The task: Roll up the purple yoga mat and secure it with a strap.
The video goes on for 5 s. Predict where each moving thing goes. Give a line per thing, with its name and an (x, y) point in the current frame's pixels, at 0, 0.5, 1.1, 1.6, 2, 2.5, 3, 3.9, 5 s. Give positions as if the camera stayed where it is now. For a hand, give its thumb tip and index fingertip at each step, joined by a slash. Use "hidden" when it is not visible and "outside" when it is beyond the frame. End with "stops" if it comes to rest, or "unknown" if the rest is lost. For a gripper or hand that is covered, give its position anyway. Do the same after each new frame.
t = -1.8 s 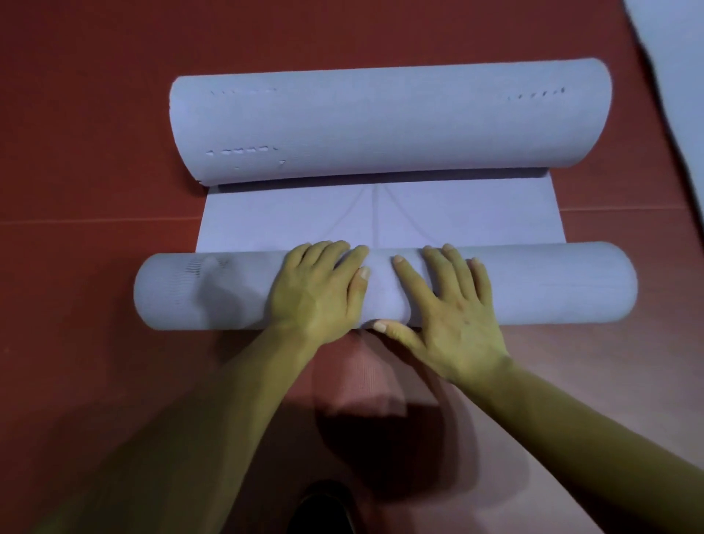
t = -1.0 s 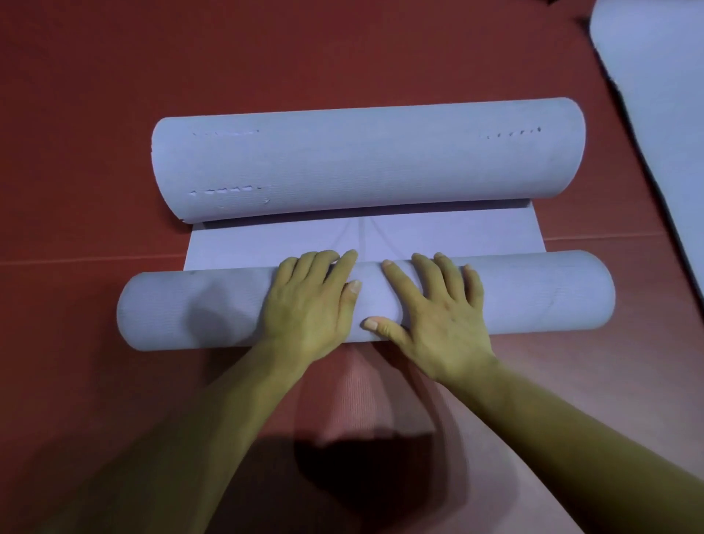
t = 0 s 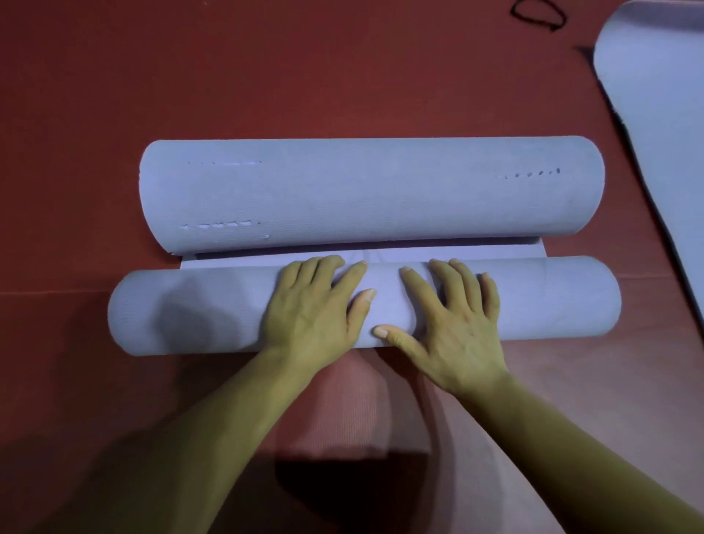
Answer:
purple yoga mat: (372, 275) (368, 253) (364, 228) (363, 212) (366, 199) (374, 169) (370, 140) (362, 104) (351, 73)
left hand: (360, 285)/(350, 261) (361, 257)/(352, 220) (353, 201)/(342, 176) (350, 176)/(339, 140) (358, 171)/(341, 129) (355, 131)/(339, 97) (353, 112)/(334, 78) (356, 53)/(334, 26) (356, 17)/(338, 9)
right hand: (383, 324)/(415, 274) (384, 295)/(414, 253) (374, 233)/(397, 181) (371, 218)/(389, 181) (378, 201)/(395, 175) (382, 159)/(396, 140) (379, 103)/(393, 81) (369, 78)/(387, 46) (375, 40)/(396, 24)

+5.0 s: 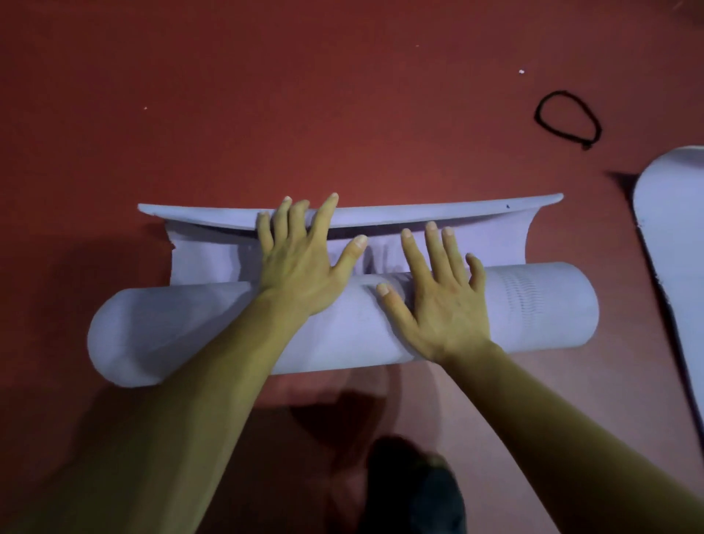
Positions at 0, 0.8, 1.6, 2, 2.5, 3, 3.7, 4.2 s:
purple yoga mat: (350, 314) (347, 268) (348, 247) (347, 243) (347, 248) (348, 265) (346, 283) (348, 283)
left hand: (356, 239)/(329, 197) (355, 187)/(324, 160) (352, 189)/(327, 156) (358, 188)/(342, 161) (356, 188)/(344, 167) (369, 244)/(334, 227) (385, 290)/(364, 271) (434, 261)/(458, 227)
right hand: (384, 284)/(409, 232) (394, 199)/(411, 172) (377, 167)/(395, 147) (381, 167)/(387, 161) (378, 191)/(377, 184) (368, 241)/(384, 224) (391, 317)/(439, 251) (462, 277)/(469, 259)

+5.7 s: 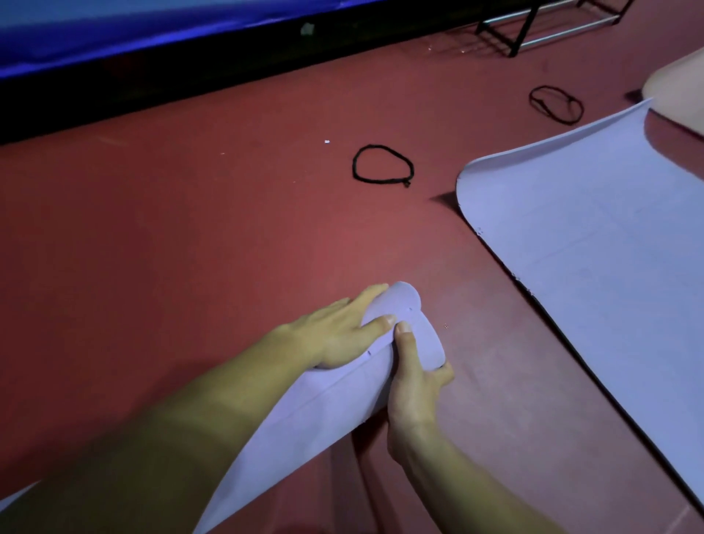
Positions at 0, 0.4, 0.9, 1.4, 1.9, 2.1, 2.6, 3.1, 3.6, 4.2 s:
purple yoga mat: (292, 424) (263, 342) (249, 252) (237, 199) (226, 203) (224, 204) (265, 223) (195, 70) outside hidden
black elastic loop strap: (383, 165) (383, 165) (383, 165) (383, 165) (382, 165) (367, 157) (328, 166) (309, 17) outside hidden
left hand: (391, 317)/(387, 285) (347, 223)/(341, 190) (311, 135)/(293, 122) (321, 161)/(299, 146) (322, 160)/(297, 157) (320, 158)/(289, 148) (297, 156)/(274, 145) outside unknown
right hand: (398, 325)/(429, 345) (356, 226)/(393, 249) (311, 142)/(351, 169) (334, 152)/(338, 159) (363, 181)/(369, 185) (352, 164)/(354, 171) (327, 170)/(332, 182) (283, 12)/outside outside unknown

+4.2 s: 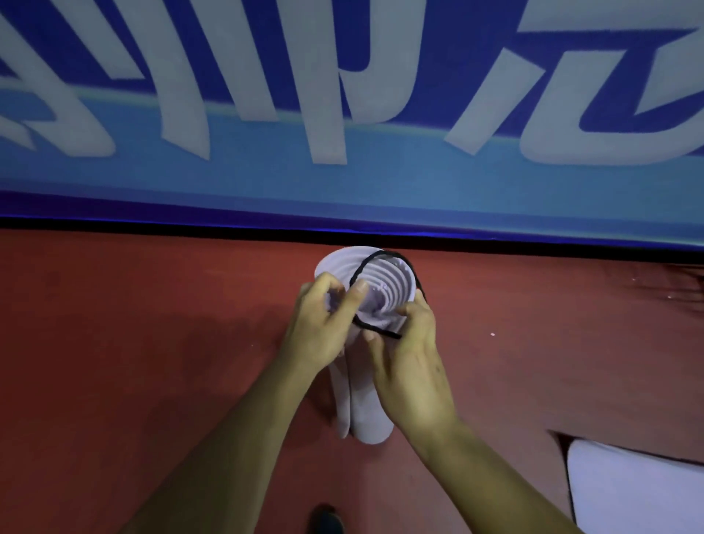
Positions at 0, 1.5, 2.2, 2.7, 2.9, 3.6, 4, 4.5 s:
purple yoga mat: (365, 352) (342, 372) (349, 376) (354, 373) (353, 377) (360, 367) (359, 366) (356, 373)
black elastic loop strap: (385, 291) (361, 323) (369, 333) (363, 332) (355, 336) (369, 325) (362, 331) (357, 354)
left hand: (365, 284)/(343, 306) (315, 316)/(318, 327) (323, 329)/(304, 329) (300, 324)/(301, 328) (294, 318)/(293, 331) (334, 302)/(337, 301) (329, 285)/(306, 328) (315, 300)/(301, 338)
right hand: (371, 334)/(385, 312) (344, 369)/(417, 314) (384, 313)/(392, 291) (391, 297)/(398, 315) (386, 297)/(396, 315) (384, 298)/(390, 308) (382, 295)/(394, 314) (400, 299)/(400, 319)

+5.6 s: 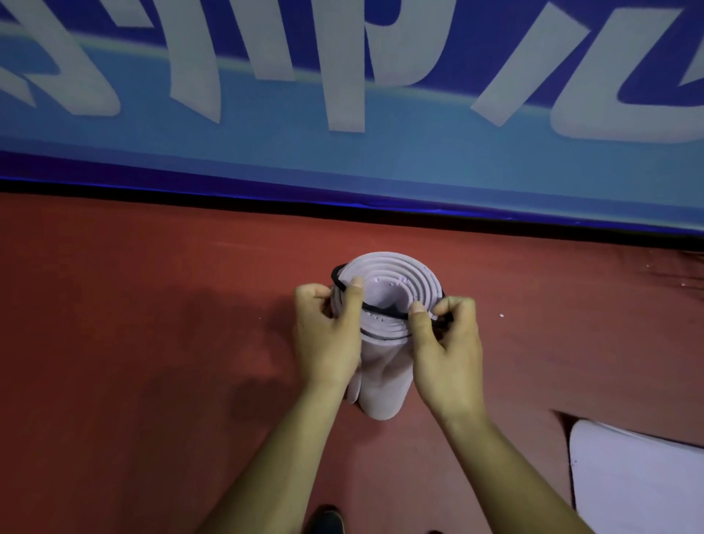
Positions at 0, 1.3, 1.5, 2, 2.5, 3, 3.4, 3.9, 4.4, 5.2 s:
purple yoga mat: (385, 339) (396, 326) (398, 329) (407, 344) (407, 357) (398, 383) (397, 373) (401, 399) (401, 400) (398, 387)
black elastic loop strap: (389, 310) (399, 321) (403, 333) (411, 349) (413, 361) (401, 391) (403, 347) (420, 357) (413, 361) (408, 359)
left hand: (359, 279)/(336, 308) (334, 303)/(339, 269) (353, 292)/(349, 260) (402, 334)/(364, 283) (403, 351)/(372, 293) (389, 383)/(370, 311) (387, 378)/(359, 314) (387, 385)/(376, 326) (381, 387)/(363, 316) (385, 368)/(375, 314)
right hand: (416, 304)/(430, 317) (416, 320)/(448, 276) (419, 340)/(437, 292) (400, 357)/(434, 287) (401, 374)/(439, 305) (392, 414)/(431, 339) (396, 386)/(432, 324) (400, 399)/(455, 356) (416, 382)/(463, 335) (404, 388)/(453, 332)

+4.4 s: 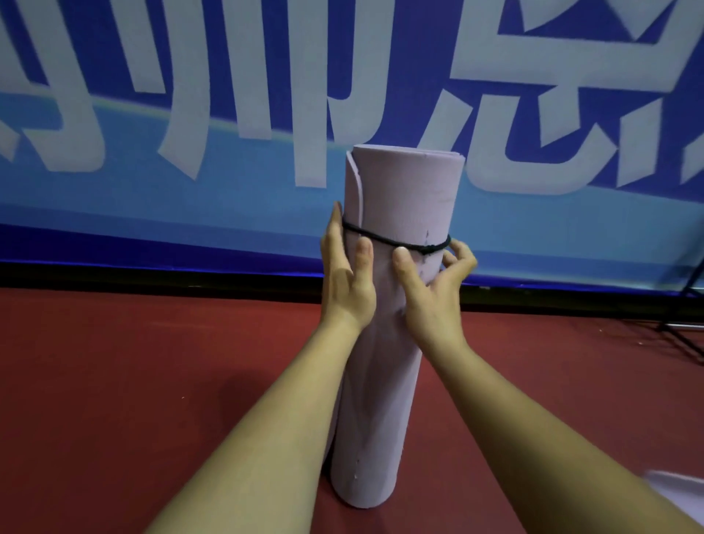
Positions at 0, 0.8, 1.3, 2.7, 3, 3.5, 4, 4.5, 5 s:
black elastic loop strap: (396, 243) (389, 270) (390, 283) (390, 326) (389, 337) (390, 332) (390, 335) (388, 346) (386, 354)
left hand: (361, 232)/(333, 204) (363, 260)/(345, 236) (363, 265)/(334, 235) (369, 285)/(350, 258) (363, 308)/(350, 283) (379, 313)/(342, 279) (380, 326)/(345, 292) (378, 329)/(346, 293) (376, 322)/(344, 290)
right hand: (403, 250)/(444, 237) (390, 279)/(433, 242) (398, 276)/(446, 238) (391, 309)/(419, 277) (393, 333)/(424, 289) (384, 328)/(421, 287) (388, 335)/(426, 299) (387, 342)/(421, 301) (385, 341)/(421, 294)

